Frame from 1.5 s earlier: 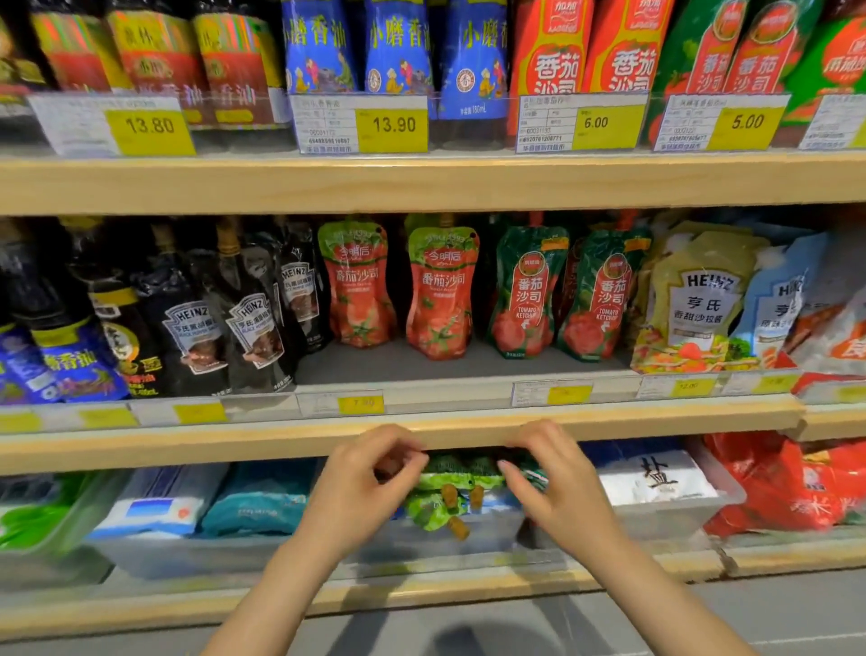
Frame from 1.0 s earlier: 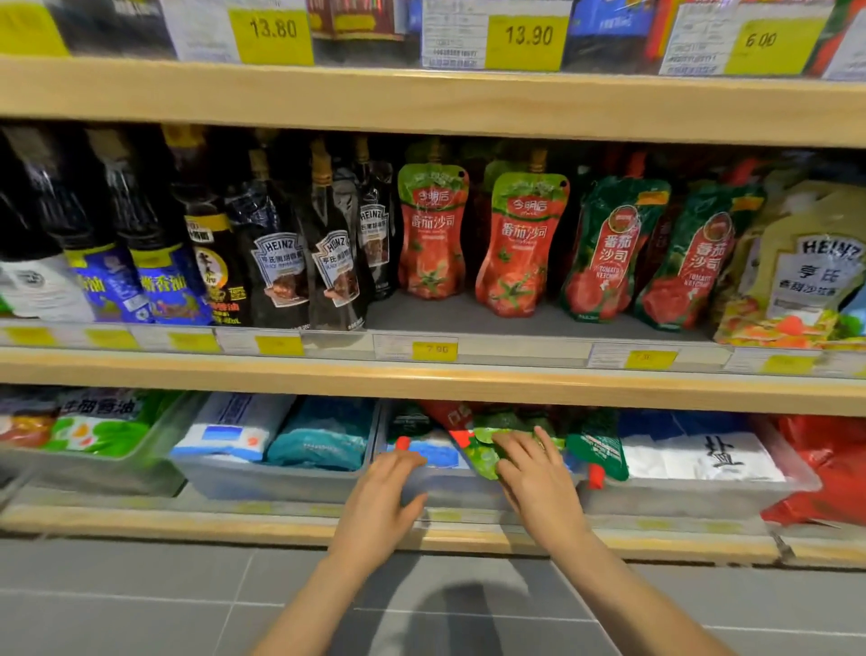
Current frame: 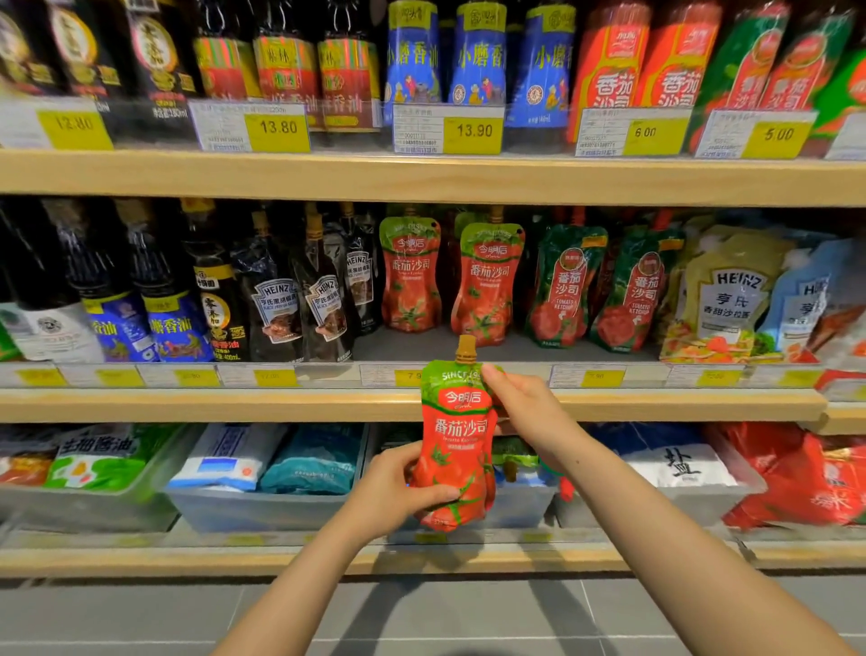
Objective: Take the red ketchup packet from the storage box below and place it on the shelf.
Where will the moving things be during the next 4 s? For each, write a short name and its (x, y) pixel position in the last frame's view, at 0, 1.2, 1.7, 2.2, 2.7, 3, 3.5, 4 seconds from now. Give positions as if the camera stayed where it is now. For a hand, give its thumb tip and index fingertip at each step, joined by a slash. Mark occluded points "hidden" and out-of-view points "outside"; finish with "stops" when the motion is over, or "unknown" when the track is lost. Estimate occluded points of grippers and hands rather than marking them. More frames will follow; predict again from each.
red ketchup pouch with light green top: (456, 441) (401, 294) (412, 287) (408, 279) (419, 248) stops
left hand: (464, 492)/(457, 453) (318, 374)/(309, 362) (318, 373)/(310, 360) (319, 376)/(309, 364) (451, 487)/(445, 465) (456, 471)/(447, 466) (449, 504)/(446, 498) (466, 513)/(453, 470)
right hand: (475, 366)/(457, 396) (389, 309)/(413, 275) (400, 319)/(435, 301) (395, 312)/(433, 297) (490, 455)/(495, 437) (500, 486)/(501, 471) (452, 495)/(426, 457) (447, 420)/(451, 410)

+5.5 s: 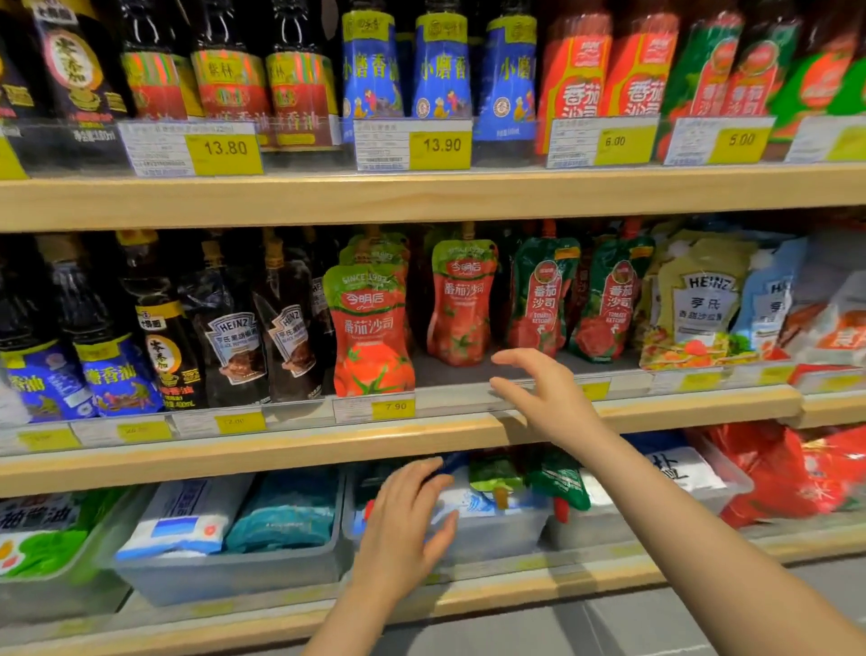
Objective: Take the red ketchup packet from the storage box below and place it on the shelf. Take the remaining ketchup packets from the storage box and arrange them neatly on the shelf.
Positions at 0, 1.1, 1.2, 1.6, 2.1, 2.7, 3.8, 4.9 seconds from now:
red ketchup pouch with light green top: (495, 475) (495, 461) (509, 464) (519, 435) (487, 305) (467, 331) (477, 328) (477, 328)
dark green ketchup pouch with red cap: (558, 480) (558, 480) (558, 480) (558, 480) (558, 480) (558, 480) (597, 477) (634, 318)
left hand: (457, 510)/(451, 475) (512, 469)/(484, 421) (508, 480)/(479, 426) (545, 478)/(530, 444) (509, 337)/(487, 315) (481, 366)/(461, 342) (580, 505)/(565, 431) (474, 392)/(457, 372)
right hand: (490, 378)/(489, 357) (522, 466)/(510, 451) (531, 450)/(524, 446) (569, 405)/(555, 391) (591, 380)/(581, 373) (583, 388)/(575, 380) (625, 456)/(611, 438) (619, 336)/(641, 314)

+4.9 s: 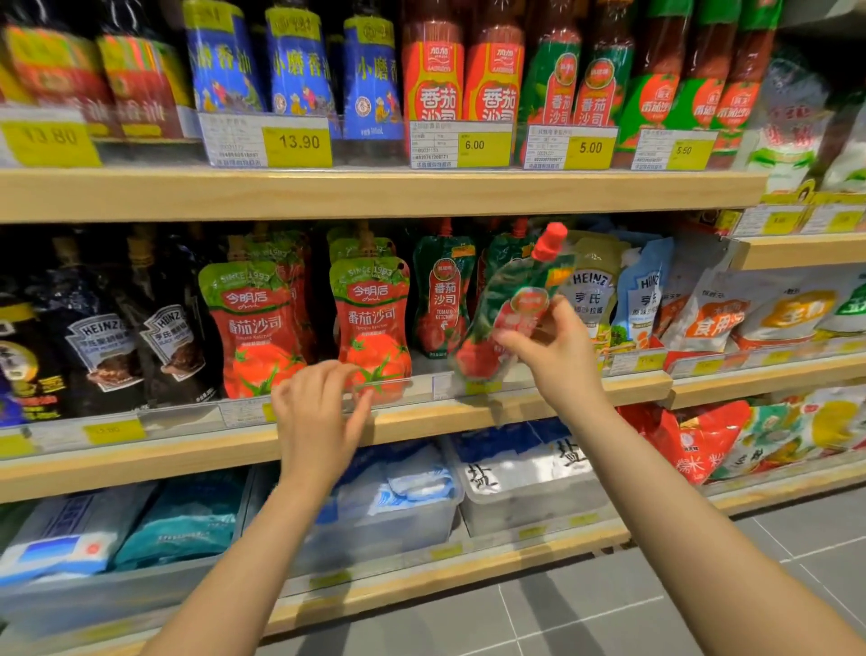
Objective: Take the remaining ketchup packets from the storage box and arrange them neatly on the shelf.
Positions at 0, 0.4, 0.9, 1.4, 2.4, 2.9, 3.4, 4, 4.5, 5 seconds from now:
dark green ketchup pouch with red cap: (509, 314) (466, 314) (464, 312) (464, 312) (464, 312) (464, 312) (464, 312) (464, 312) (465, 311) (455, 309)
dark green ketchup pouch with red cap: (288, 487) (288, 487) (288, 487) (288, 487) (285, 494) (272, 509) (385, 462) (558, 298) (527, 311) (532, 306)
left hand: (367, 389)/(352, 370) (356, 398)/(345, 383) (310, 502)/(304, 483) (290, 518)/(273, 500) (280, 535)/(276, 538) (301, 529)/(286, 477) (400, 488)/(382, 479) (482, 354)/(437, 309) (490, 349)/(428, 312) (474, 344)/(425, 328)
right hand: (495, 331)/(513, 310) (452, 326)/(481, 326) (414, 430)/(426, 403) (314, 520)/(315, 494) (302, 525)/(294, 505) (305, 504)/(297, 494) (377, 481)/(394, 437) (557, 303)/(571, 274) (522, 317)/(553, 304) (502, 342)/(543, 329)

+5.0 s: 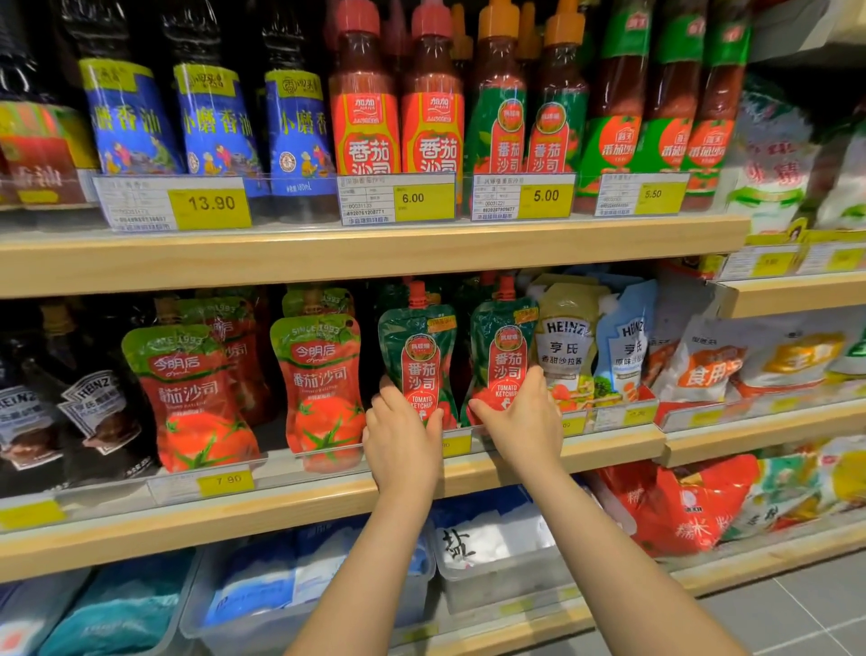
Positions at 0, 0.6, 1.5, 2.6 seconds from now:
red ketchup pouch with light green top: (189, 398) (189, 398) (189, 398) (215, 380)
red ketchup pouch with light green top: (321, 390) (321, 390) (315, 375) (315, 370)
left hand: (438, 401)/(385, 384) (443, 409)/(383, 373) (345, 407)/(276, 389) (249, 421)/(174, 402)
right hand: (471, 397)/(515, 382) (469, 395)/(524, 364) (399, 407)/(456, 367) (288, 412)/(350, 365)

